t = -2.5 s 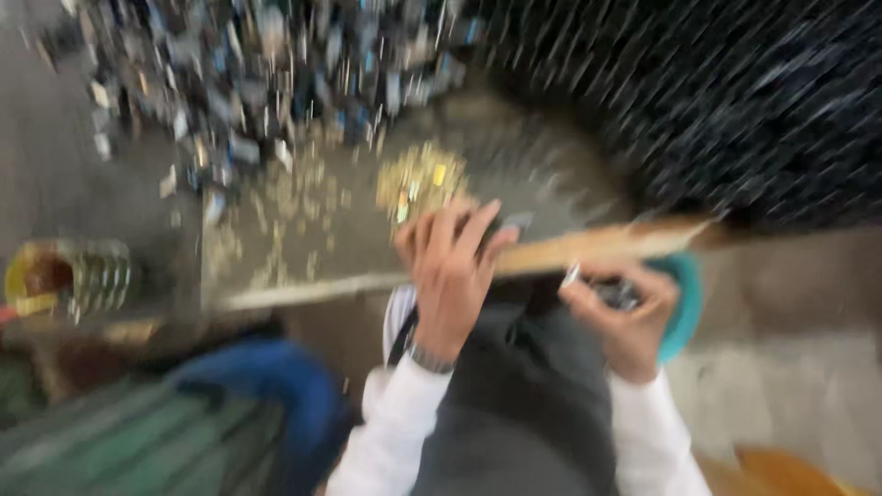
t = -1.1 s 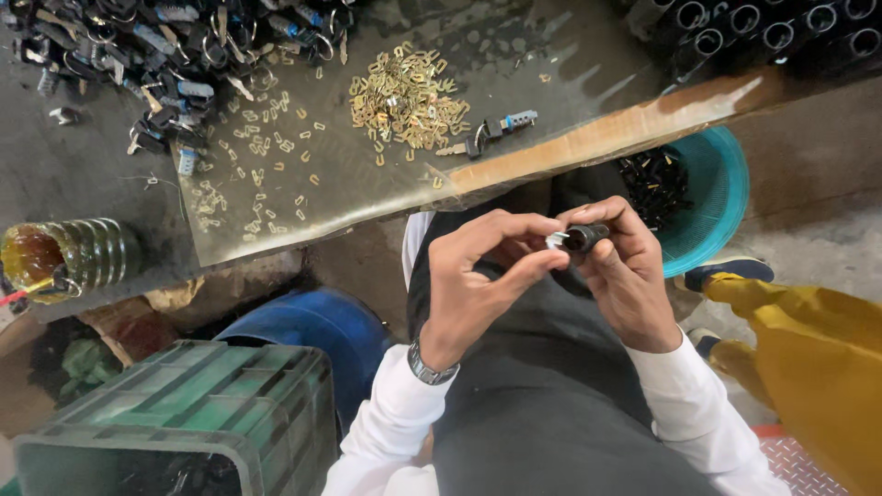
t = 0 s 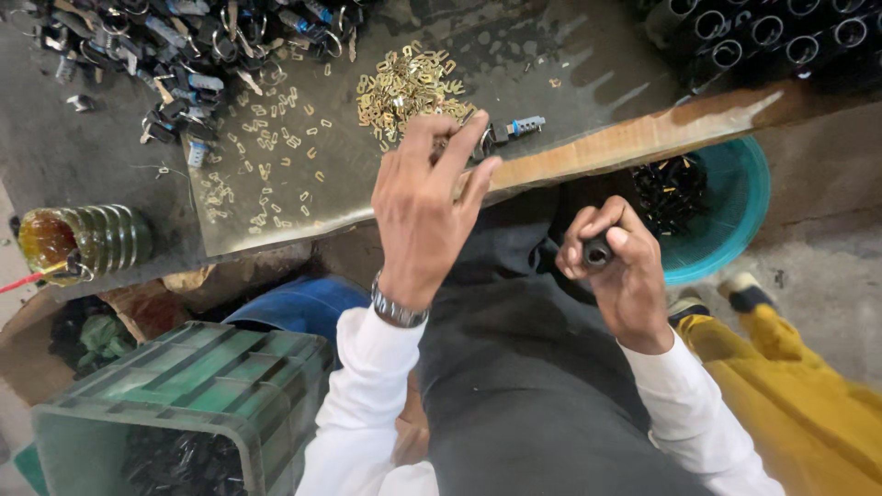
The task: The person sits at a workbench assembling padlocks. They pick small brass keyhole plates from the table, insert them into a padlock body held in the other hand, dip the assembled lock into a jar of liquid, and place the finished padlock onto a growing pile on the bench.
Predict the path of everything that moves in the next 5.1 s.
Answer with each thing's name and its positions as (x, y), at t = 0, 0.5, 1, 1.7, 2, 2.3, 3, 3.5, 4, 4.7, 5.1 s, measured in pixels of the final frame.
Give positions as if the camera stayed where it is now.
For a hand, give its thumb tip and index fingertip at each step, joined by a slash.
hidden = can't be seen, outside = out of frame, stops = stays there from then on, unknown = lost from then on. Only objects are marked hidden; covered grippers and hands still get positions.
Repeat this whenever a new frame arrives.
black tubular lock housing: (598, 251) (596, 244) (564, 264) (548, 235) (563, 245) (563, 270) (555, 256) (541, 233) (571, 238) hidden hidden
lock cylinder with black keys: (504, 132) (557, 198) (525, 233) (490, 252) (496, 265) (502, 271) (507, 262) (491, 234) (555, 237) hidden hidden
left hand: (494, 166)/(483, 116) (545, 217)/(541, 197) (513, 251)/(508, 222) (471, 255)/(493, 295) (486, 278)/(506, 309) (490, 279)/(504, 307) (498, 268)/(510, 303) (495, 245)/(489, 250) (551, 253)/(548, 241) (465, 193)/(451, 160) (283, 118)/(279, 91)
right hand: (615, 229)/(598, 234) (606, 201)/(593, 200) (562, 223)/(557, 221) (563, 239)/(551, 223) (584, 244)/(569, 234) (586, 251)/(587, 242) (574, 217)/(570, 236) (552, 192)/(560, 218) (571, 210)/(574, 232) (774, 172)/(751, 162) (597, 226)/(583, 217)

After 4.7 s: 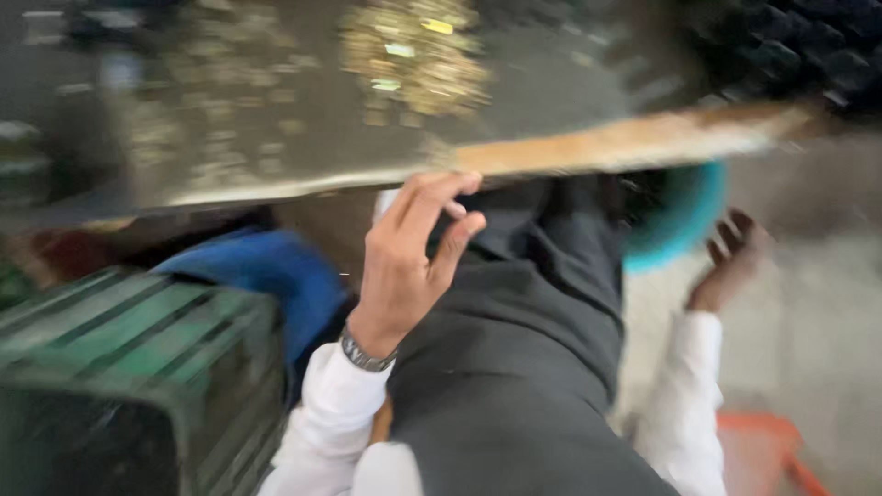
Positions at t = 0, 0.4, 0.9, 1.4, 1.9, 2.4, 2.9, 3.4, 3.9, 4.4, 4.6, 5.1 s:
lock cylinder with black keys: hidden hidden hidden hidden (288, 136) (501, 292) (526, 276) (530, 284) (527, 293) (492, 285) (490, 278) (505, 248)
black tubular lock housing: hidden hidden hidden hidden hidden hidden hidden hidden hidden (759, 105) (759, 105) (654, 258)
small brass plate: hidden hidden hidden hidden hidden hidden (482, 271) (530, 292) hidden hidden hidden hidden
left hand: (482, 213)/(470, 172) (261, 86)/(259, 51) (371, 125)/(367, 79) (294, 41)/outside (282, 162)/(264, 144) (460, 285)/(442, 257) (468, 273)/(466, 267) (519, 291)/(515, 284) (526, 309)/(530, 290) (507, 302)/(507, 287) (500, 292)/(501, 278) (485, 262)/(522, 229)
right hand: (773, 211)/(750, 195) (616, 264)/(593, 243) (540, 295)/(527, 288) (520, 296)/(509, 290) (504, 311)/(497, 303) (518, 302)/(484, 307) (548, 278)/(518, 285) (557, 286)/(525, 298) (539, 297)/(522, 299) (746, 152)/(787, 149) (724, 120)/(766, 118) (643, 273)/(680, 260)

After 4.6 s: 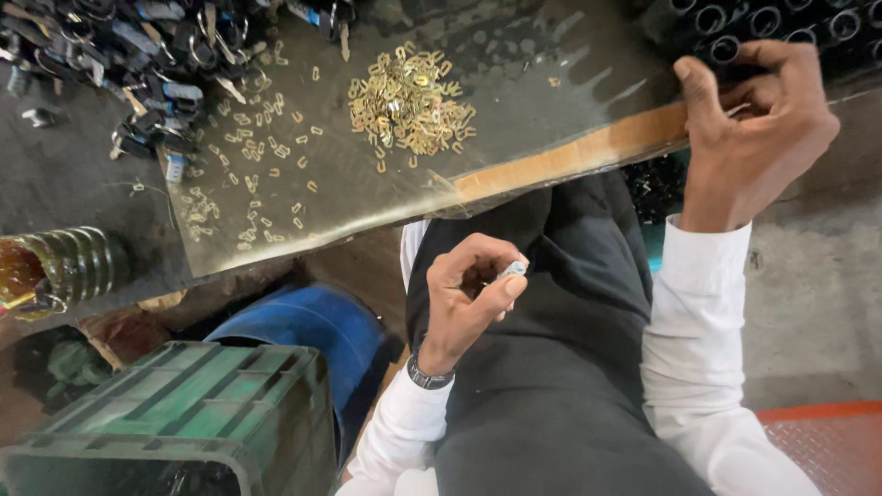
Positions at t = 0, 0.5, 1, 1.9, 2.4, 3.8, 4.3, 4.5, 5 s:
lock cylinder with black keys: (510, 273) (520, 242) (569, 283) (589, 268) (517, 221) (376, 179) stops
black tubular lock housing: (721, 58) (653, 212) (617, 280) (622, 262) (590, 215) (564, 201) (571, 198) (573, 202) (574, 214)
small silver metal insert: hidden hidden hidden hidden hidden (526, 200) (534, 209) (534, 215) (504, 226)
left hand: (518, 276)/(516, 265) (497, 246)/(527, 214) (535, 282)/(533, 268) (569, 270)/(562, 262) (476, 241)/(485, 212) (519, 218)/(522, 190) (524, 225)/(529, 220) (516, 221)/(522, 215) (498, 240)/(486, 230)
right hand: (693, 81)/(732, 70) (644, 225)/(679, 209) (643, 280)/(641, 261) (637, 239)/(618, 251) (604, 209)/(578, 209) (524, 183)/(541, 173) (530, 186)/(548, 183) (536, 190)/(556, 191) (582, 210)/(574, 201)

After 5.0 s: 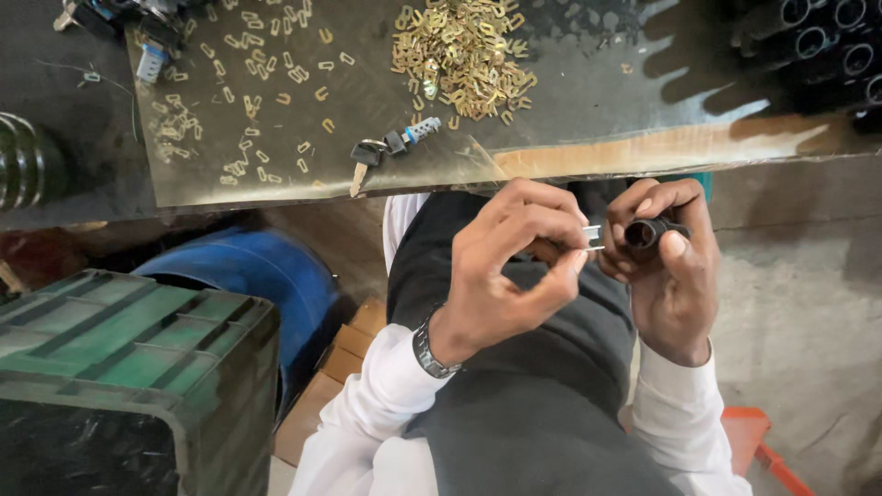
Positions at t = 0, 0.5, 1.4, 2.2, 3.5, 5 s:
lock cylinder with black keys: (397, 141) (397, 141) (397, 141) (434, 167) (571, 267) (597, 286)
black tubular lock housing: (652, 234) (660, 249) (658, 238) (608, 278) (644, 283) (642, 295)
small silver metal insert: (591, 237) (645, 256) hidden hidden hidden hidden
left hand: (576, 249)/(573, 238) (625, 268)/(628, 251) (519, 230)/(508, 209) (448, 199)/(446, 188) (573, 277)/(578, 308) (592, 300)/(589, 291)
right hand: (677, 236)/(650, 220) (684, 254)/(658, 232) (683, 220)/(650, 228) (626, 261)/(606, 261) (623, 273)/(611, 261) (626, 266)/(640, 277)

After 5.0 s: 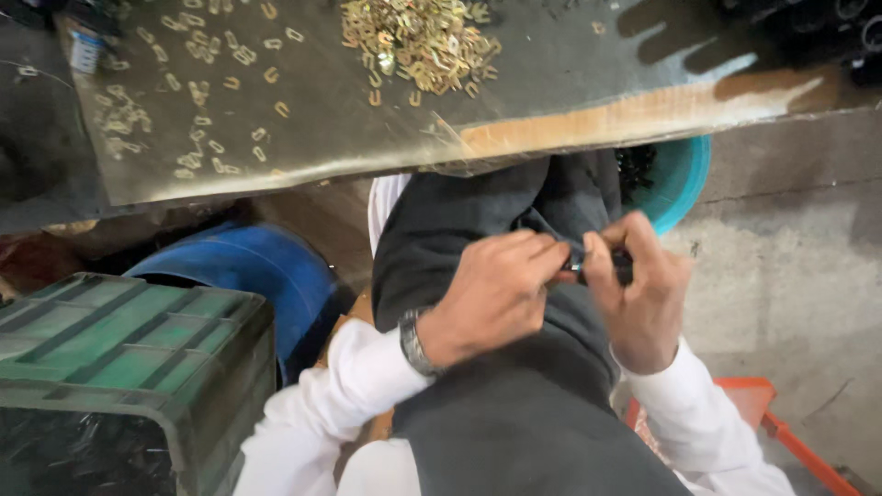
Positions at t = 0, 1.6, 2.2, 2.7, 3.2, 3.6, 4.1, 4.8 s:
lock cylinder with black keys: hidden hidden (345, 121) (535, 242) (576, 226) (552, 234) (556, 244) (549, 245)
small brass plate: hidden hidden hidden hidden hidden (503, 219) (529, 227) (558, 237)
left hand: (555, 276)/(551, 267) outside (337, 147)/(317, 99) (516, 263)/(505, 230) (483, 189)/(466, 155) (492, 221)/(491, 207) (517, 230)/(519, 219) (547, 245)/(545, 233)
right hand: (590, 238)/(606, 249) (557, 255)/(560, 246) (554, 242)/(558, 236) (546, 286)/(540, 237) (575, 234)/(532, 230) (558, 240)/(529, 261) (573, 243)/(544, 234) (553, 262)/(549, 246)

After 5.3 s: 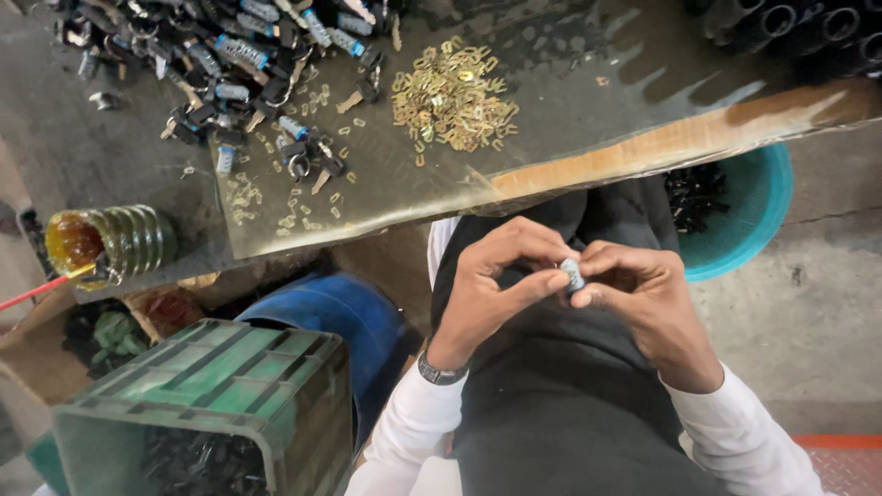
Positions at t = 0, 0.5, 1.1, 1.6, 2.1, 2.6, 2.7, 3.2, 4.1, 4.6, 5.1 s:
lock cylinder with black keys: (571, 276) (521, 273) (520, 248) (585, 264) (597, 269) (702, 277) (718, 278) hidden hidden hidden hidden
black tubular lock housing: hidden hidden (727, 149) (681, 264) (640, 271) (722, 266) (735, 266) hidden hidden hidden hidden
lock cylinder with black keys: (311, 165) (311, 165) (311, 165) (311, 165) (311, 165) (311, 165) (311, 165) (329, 175) (641, 278) (582, 263) (589, 259)
small brass plate: hidden hidden hidden hidden hidden hidden hidden hidden hidden (513, 251) (576, 252)
left hand: (566, 276)/(567, 257) (537, 278)/(526, 257) (536, 256)/(537, 230) (573, 266)/(584, 247) (587, 275)/(582, 267) (636, 314)/(651, 272) (606, 281)/(602, 237) (347, 152)/(322, 160) (496, 229)/(458, 182) (503, 251)/(499, 241) (563, 259)/(561, 242)
right hand: (570, 297)/(570, 278) (770, 95)/(818, 63) (690, 168)/(773, 159) (737, 263)/(706, 242) (671, 245)/(663, 254) (687, 246)/(674, 259) (746, 240)/(725, 249) (690, 228)/(676, 229) (636, 281)/(611, 252) (593, 273)/(559, 245) (603, 262)/(584, 256)

